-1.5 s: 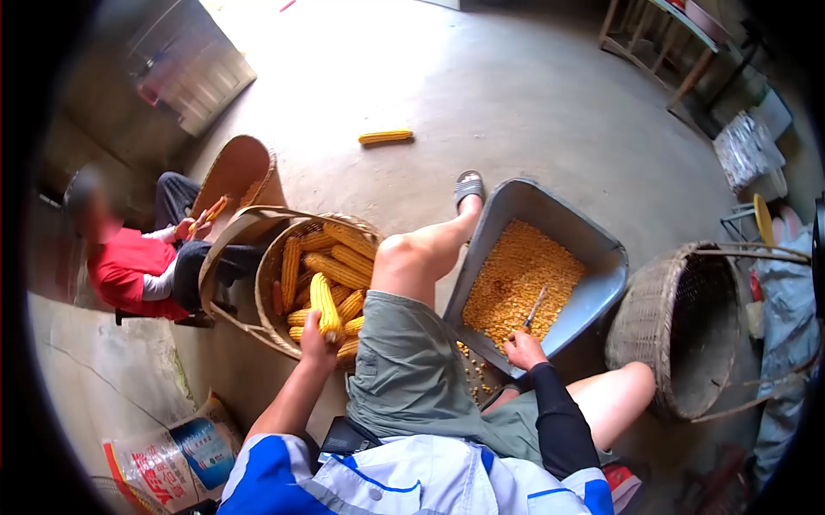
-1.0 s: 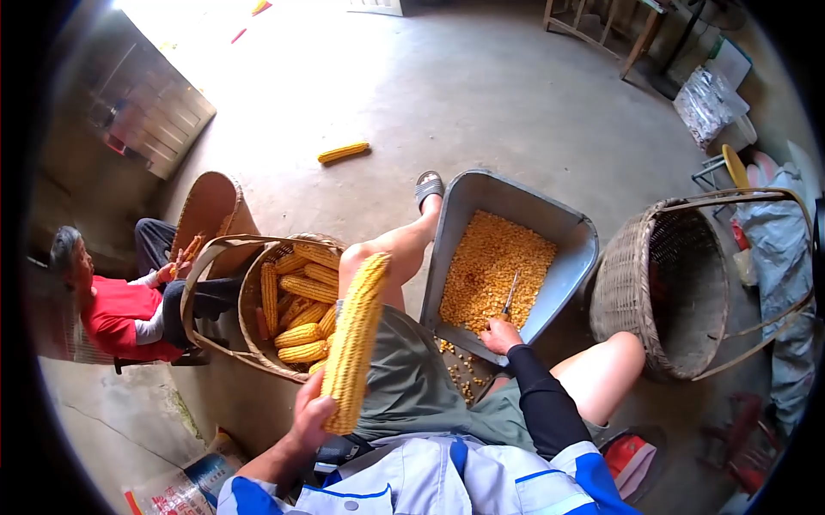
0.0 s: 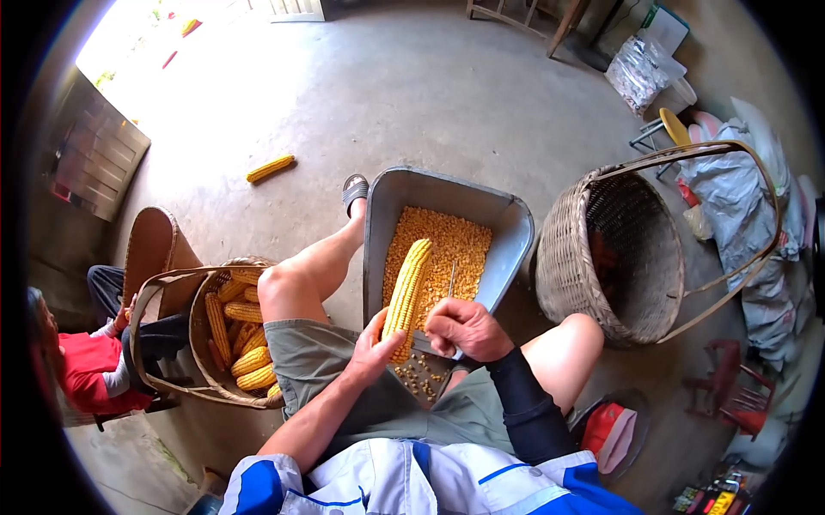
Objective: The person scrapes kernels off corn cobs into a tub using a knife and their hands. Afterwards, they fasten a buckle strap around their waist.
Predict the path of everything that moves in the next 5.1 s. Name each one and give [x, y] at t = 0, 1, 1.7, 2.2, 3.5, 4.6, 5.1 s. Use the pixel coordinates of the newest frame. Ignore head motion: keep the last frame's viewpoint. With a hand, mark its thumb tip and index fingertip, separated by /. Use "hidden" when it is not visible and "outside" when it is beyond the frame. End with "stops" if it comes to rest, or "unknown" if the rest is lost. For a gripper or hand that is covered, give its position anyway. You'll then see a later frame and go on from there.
slender yellow corn cob: [406, 299] [422, 324] [415, 325] [428, 304] [416, 317] [407, 312] [419, 306]
screwdriver-like knife with orange handle: [451, 291] [451, 291] [451, 291] [451, 291] [451, 291] [448, 297] [446, 271]
left hand: [401, 331]/[397, 309] [414, 340]/[425, 330] [391, 331]/[425, 335] [425, 345]/[410, 308] [415, 329]/[414, 313] [399, 316]/[416, 318] [418, 306]/[431, 308]
right hand: [434, 319]/[434, 332] [471, 279]/[468, 284] [455, 279]/[449, 282] [464, 267]/[476, 280] [639, 269]/[649, 255] [436, 321]/[450, 317] [449, 283]/[452, 287]

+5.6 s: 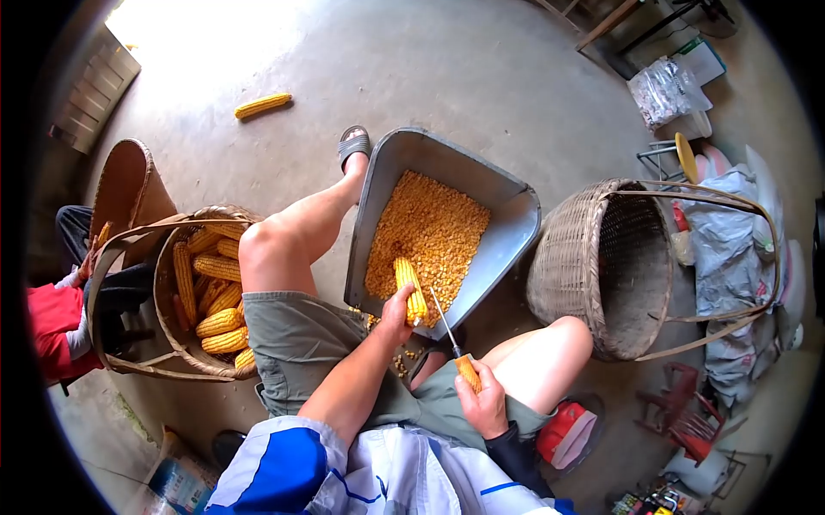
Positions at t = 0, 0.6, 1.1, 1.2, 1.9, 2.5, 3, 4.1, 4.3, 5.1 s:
screwdriver-like knife with orange handle: [456, 350] [447, 373] [443, 371] [440, 372] [437, 349] [415, 293] [413, 280] [444, 318] [447, 352] [450, 349]
left hand: [410, 283]/[419, 289] [402, 281]/[421, 287] [401, 279]/[416, 286] [399, 280]/[415, 290] [400, 286]/[410, 293] [398, 281]/[413, 287] stops
right hand: [460, 377]/[468, 362] [453, 403]/[461, 377] [447, 401]/[453, 374] [442, 402]/[449, 374] [440, 372]/[446, 350] [418, 301]/[425, 302] [415, 286]/[422, 286] [450, 336]/[456, 318] [451, 371]/[457, 349] [467, 373]/[459, 352]

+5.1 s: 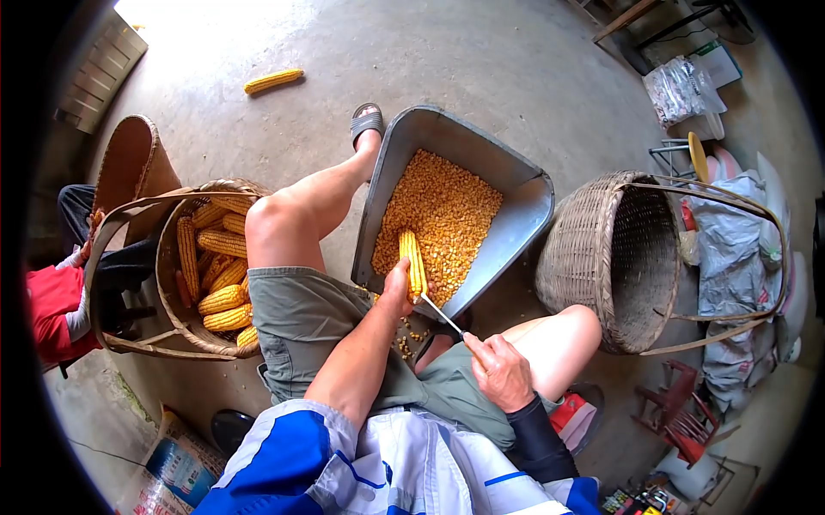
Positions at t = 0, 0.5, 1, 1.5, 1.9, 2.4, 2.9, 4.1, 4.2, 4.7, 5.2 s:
screwdriver-like knife with orange handle: [460, 332] [451, 331] [438, 324] [429, 304] [424, 283] [419, 255] [430, 274] [437, 249] [447, 258] [438, 265] [425, 275]
right hand: [476, 358]/[470, 335] [457, 351]/[460, 330] [442, 344]/[447, 325] [429, 321]/[434, 310] [425, 291]/[429, 281] [416, 258]/[424, 255] [433, 284]/[436, 275] [438, 261]/[447, 247] [450, 275]/[458, 261] [426, 295]/[430, 277] [421, 300]/[430, 292]

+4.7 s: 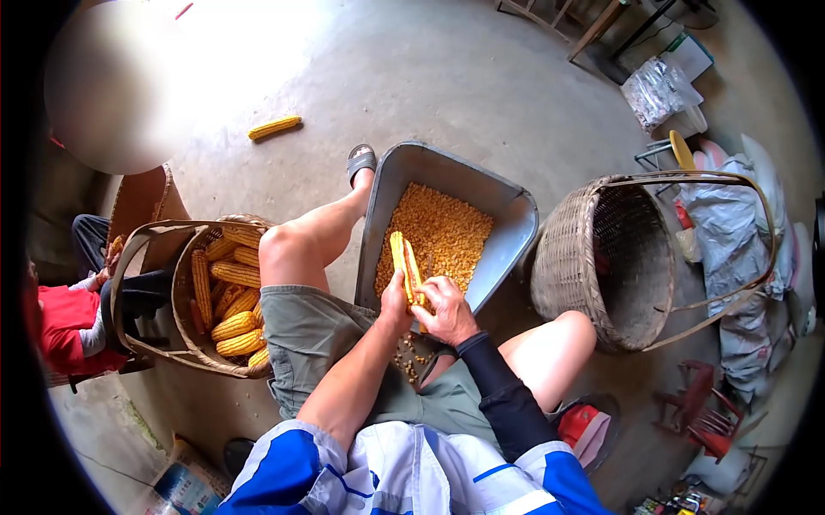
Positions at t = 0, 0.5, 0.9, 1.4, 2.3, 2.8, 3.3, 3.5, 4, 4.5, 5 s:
slender yellow corn cob: [407, 273] [407, 279] [403, 271] [210, 315] [188, 369] hidden hidden hidden hidden hidden hidden
thick yellow corn cob: [237, 273] [237, 273] [237, 273] [237, 273] [237, 273] [237, 273] [237, 273] [237, 273] [235, 270] [185, 265] [427, 305]
left hand: [398, 269]/[415, 271] [399, 274]/[415, 279] [408, 263]/[409, 268] [241, 387]/[220, 344] [185, 379]/[195, 383] [255, 342]/[255, 342] [252, 291]/[242, 284] [227, 265]/[223, 276] [235, 267]/[223, 266] [180, 282]/[162, 239] [424, 274]/[435, 267]
right hand: [418, 306]/[420, 289] [415, 312]/[423, 305] [416, 315]/[427, 313] [407, 334]/[414, 330] [408, 340]/[416, 336] [403, 339]/[409, 337] [405, 343]/[413, 340] [408, 344]/[414, 340] [405, 344]/[411, 340] [358, 328]/[363, 300] [427, 351]/[438, 327]

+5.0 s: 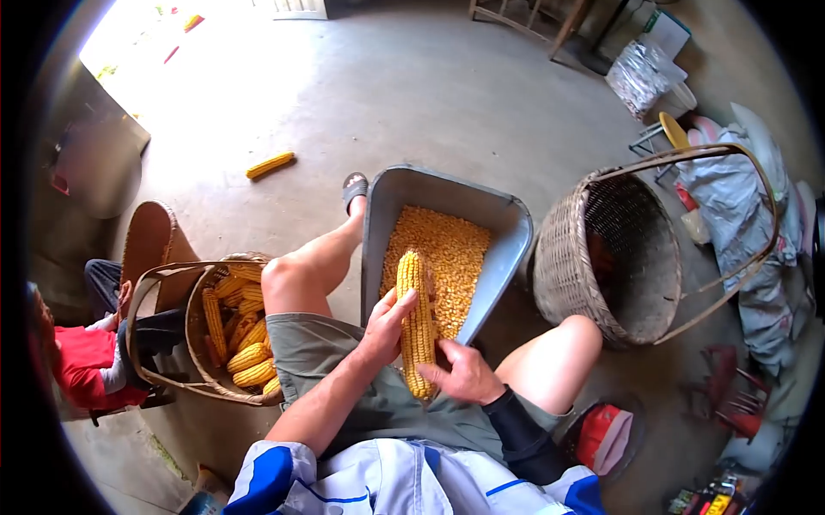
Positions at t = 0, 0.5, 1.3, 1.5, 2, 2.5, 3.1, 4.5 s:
thick yellow corn cob: [416, 323] [412, 347] [420, 347] [419, 342] [423, 339] [430, 345] [418, 354] [431, 356]
left hand: [411, 294]/[423, 285] [416, 318]/[427, 308] [440, 338]/[431, 311] [443, 337]/[428, 304] [447, 350]/[428, 311] [442, 327]/[441, 314] [426, 322]/[440, 326] [449, 362]/[445, 325]
right hand: [421, 368]/[433, 344] [431, 320]/[442, 328] [456, 302]/[462, 307] [449, 323]/[454, 324] [429, 322]/[437, 319] [469, 320]/[469, 314] [442, 360]/[439, 360] [450, 354]/[453, 353]

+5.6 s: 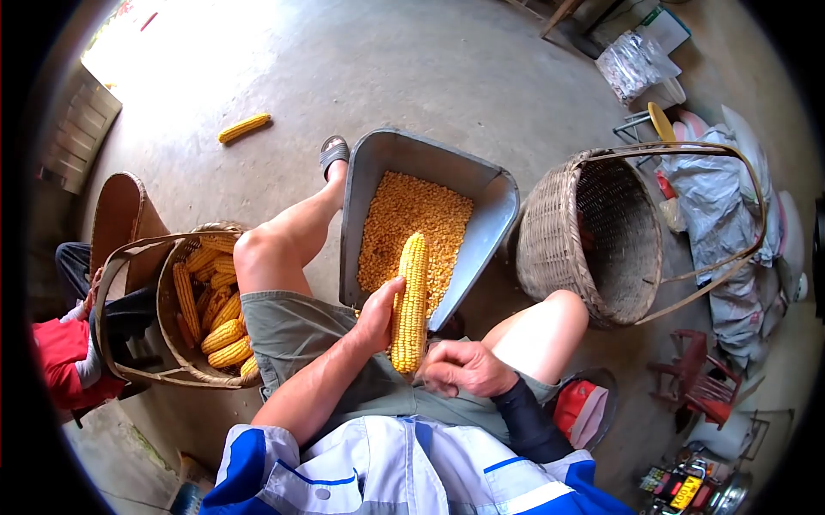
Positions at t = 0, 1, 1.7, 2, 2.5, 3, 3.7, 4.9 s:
left hand: [401, 280]/[421, 286] [398, 277]/[427, 288] [408, 281]/[430, 289] [393, 273]/[424, 280] [407, 283]/[435, 296] [432, 305]/[431, 281] [433, 314]/[414, 275] [403, 281]/[420, 287]
right hand: [431, 370]/[431, 375] [441, 326]/[438, 329] [430, 318]/[432, 322] [439, 390]/[439, 392] [459, 273]/[457, 277] [453, 300]/[452, 299] [467, 340]/[465, 338] [451, 278]/[453, 274]

